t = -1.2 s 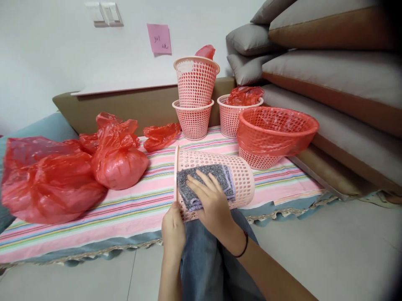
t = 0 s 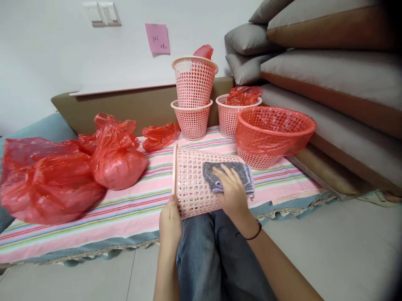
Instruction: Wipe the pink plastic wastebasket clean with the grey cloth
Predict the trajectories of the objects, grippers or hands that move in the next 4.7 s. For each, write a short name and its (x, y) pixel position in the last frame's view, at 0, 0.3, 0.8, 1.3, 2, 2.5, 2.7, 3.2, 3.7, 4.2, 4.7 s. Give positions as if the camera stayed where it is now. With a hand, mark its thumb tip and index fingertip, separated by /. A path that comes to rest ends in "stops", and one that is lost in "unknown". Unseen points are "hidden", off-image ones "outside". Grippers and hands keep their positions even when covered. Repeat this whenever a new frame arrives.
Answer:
pink plastic wastebasket: (210, 181) (210, 182) (209, 181) (209, 178) (208, 173) (206, 181) (206, 180) (205, 180) (205, 176) (205, 175) (205, 179)
grey cloth: (227, 177) (251, 176) (233, 192) (221, 186) (248, 169) (245, 168) (248, 173) (214, 171) (194, 191) (194, 184) (243, 170)
left hand: (173, 194)/(180, 213) (174, 196)/(184, 212) (174, 196)/(184, 211) (173, 187)/(180, 205) (176, 196)/(181, 203) (171, 197)/(177, 196) (170, 196)/(178, 192) (168, 198)/(179, 196) (167, 192)/(179, 190) (167, 189)/(180, 189) (168, 193)/(180, 198)
right hand: (221, 190)/(211, 172) (244, 185)/(238, 167) (225, 204)/(217, 183) (223, 202)/(206, 184) (244, 177)/(238, 159) (243, 178)/(237, 160) (245, 184)/(239, 164) (207, 185)/(197, 166) (193, 208)/(176, 191) (191, 196)/(174, 181) (241, 179)/(237, 163)

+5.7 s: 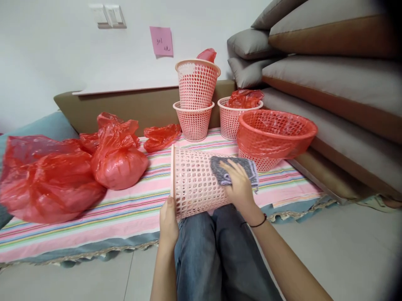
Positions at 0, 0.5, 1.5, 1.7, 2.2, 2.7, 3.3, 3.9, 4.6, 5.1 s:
grey cloth: (233, 171) (240, 161) (242, 181) (209, 180) (194, 204) (245, 178) (194, 187) (251, 183) (264, 177) (251, 188)
left hand: (171, 195)/(183, 200) (171, 199)/(180, 202) (167, 208)/(179, 208) (166, 209)/(179, 208) (165, 207)/(177, 203) (166, 206)/(179, 208) (165, 204)/(177, 202) (167, 213)/(175, 208) (170, 171)/(170, 181) (172, 170)/(171, 180)
right hand: (227, 183)/(217, 165) (234, 167)/(230, 153) (233, 192)/(229, 171) (204, 193)/(193, 171) (196, 217)/(175, 205) (246, 191)/(238, 171) (194, 199)/(175, 184) (249, 197)/(240, 176) (262, 184)/(258, 171) (255, 199)/(248, 178)

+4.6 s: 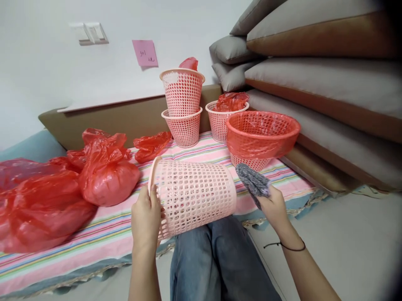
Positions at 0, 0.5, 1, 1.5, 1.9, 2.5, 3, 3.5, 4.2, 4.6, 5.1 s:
pink plastic wastebasket: (192, 196) (193, 194) (193, 195) (194, 195) (193, 194) (191, 187) (190, 194) (190, 192) (189, 184) (187, 200) (187, 193)
grey cloth: (252, 181) (242, 194) (236, 183) (235, 175) (240, 184) (237, 179) (238, 182) (239, 191) (230, 181) (231, 177) (235, 200)
left hand: (156, 186)/(157, 196) (158, 184)/(159, 195) (157, 187)/(159, 196) (157, 188)/(160, 194) (161, 189)/(160, 194) (156, 220)/(162, 220) (149, 211)/(157, 218) (150, 202)/(156, 210) (156, 208)/(160, 213) (147, 205)/(150, 212) (144, 187)/(151, 196)
right hand: (251, 189)/(247, 176) (246, 204)/(238, 184) (241, 196)/(230, 177) (238, 184)/(231, 172) (242, 195)/(236, 178) (238, 181)/(232, 173) (239, 189)/(233, 176) (241, 200)/(234, 182) (236, 193)/(228, 173) (234, 188)/(229, 171) (241, 213)/(234, 192)

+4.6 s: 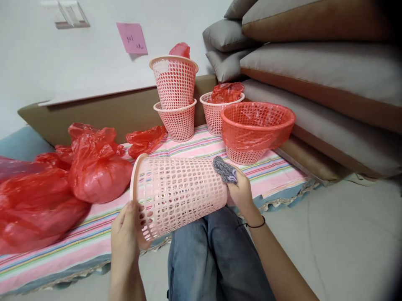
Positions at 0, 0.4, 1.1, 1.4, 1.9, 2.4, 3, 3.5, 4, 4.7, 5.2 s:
pink plastic wastebasket: (180, 195) (180, 188) (177, 181) (175, 194) (174, 188) (173, 178) (175, 193) (176, 190) (176, 191) (174, 182) (178, 184)
grey cloth: (225, 170) (229, 192) (225, 189) (227, 188) (223, 198) (219, 176) (219, 167) (224, 191) (219, 173) (216, 174) (220, 168)
left hand: (137, 201)/(141, 209) (133, 184)/(142, 192) (139, 209)/(149, 216) (128, 201)/(137, 220) (128, 177)/(138, 190) (134, 209)/(146, 211) (127, 193)/(139, 210) (130, 184)/(141, 197) (129, 186)/(142, 199) (125, 207)/(141, 211) (131, 204)/(144, 211)
right hand: (228, 181)/(223, 164) (235, 205)/(227, 185) (230, 200)/(224, 182) (230, 198)/(225, 180) (228, 209)/(222, 190) (221, 184)/(216, 170) (222, 174)/(215, 165) (229, 200)/(222, 182) (223, 183)/(215, 167) (223, 184)/(212, 169) (224, 175)/(215, 165)

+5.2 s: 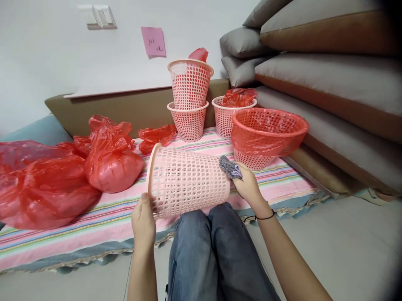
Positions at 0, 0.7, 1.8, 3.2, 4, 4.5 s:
pink plastic wastebasket: (189, 180) (187, 183) (187, 189) (186, 180) (195, 184) (201, 172)
grey cloth: (230, 168) (232, 192) (228, 170) (228, 205) (238, 184) (232, 175)
left hand: (146, 193)/(155, 202) (143, 175)/(151, 188) (149, 175)/(154, 190) (150, 182)/(154, 194) (185, 129)/(168, 136) (195, 123)/(185, 133)
right hand: (234, 176)/(225, 165) (239, 205)/(229, 187) (234, 179)/(224, 165) (234, 219)/(223, 198) (241, 194)/(234, 174) (236, 186)/(228, 166)

